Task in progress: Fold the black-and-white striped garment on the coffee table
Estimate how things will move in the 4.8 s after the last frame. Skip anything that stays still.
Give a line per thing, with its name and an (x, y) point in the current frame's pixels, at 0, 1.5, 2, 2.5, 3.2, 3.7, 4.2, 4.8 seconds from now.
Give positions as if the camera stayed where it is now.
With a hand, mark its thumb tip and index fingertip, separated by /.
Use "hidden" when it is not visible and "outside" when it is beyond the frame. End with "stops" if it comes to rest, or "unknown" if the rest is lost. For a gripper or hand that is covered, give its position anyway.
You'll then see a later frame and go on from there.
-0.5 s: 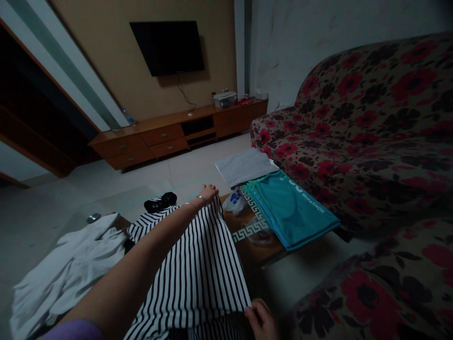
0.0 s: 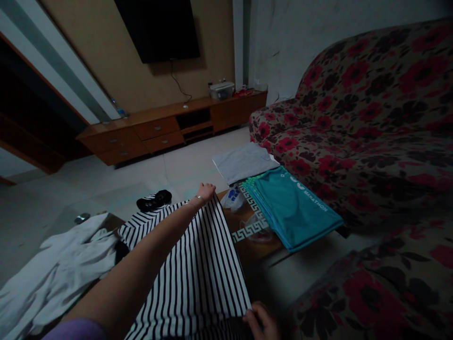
black-and-white striped shirt: (185, 267) (187, 264) (184, 262) (182, 261) (170, 261) (167, 266) (171, 259) (163, 268)
crumpled white garment: (57, 272) (57, 272) (57, 272) (57, 272) (40, 287) (21, 303) (45, 279) (48, 285)
left hand: (213, 191)/(214, 192) (153, 199)/(148, 193) (142, 186)/(138, 183) (122, 223)/(119, 224) (87, 272)/(95, 263) (76, 272)/(77, 269) (85, 241)/(83, 238) (88, 323)/(86, 323)
right hand: (250, 310)/(246, 318) (259, 284)/(255, 276) unknown

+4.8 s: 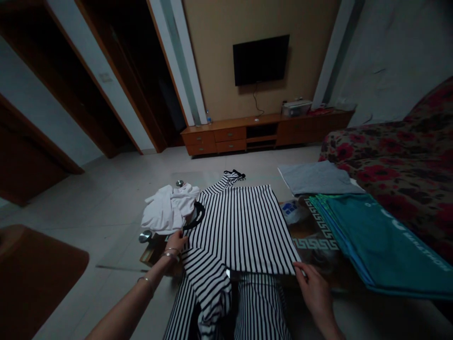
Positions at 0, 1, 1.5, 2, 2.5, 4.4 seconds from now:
black-and-white striped shirt: (235, 229) (230, 235) (225, 244) (225, 244) (224, 238) (236, 236)
left hand: (186, 238)/(185, 238) (190, 285)/(198, 279) (184, 289)/(190, 287) (184, 280)/(190, 275) outside unknown
right hand: (297, 269)/(293, 265) (229, 324)/(229, 296) (234, 322)/(238, 315) (236, 316)/(232, 308) (290, 308)/(285, 288) (286, 213)/(283, 212)

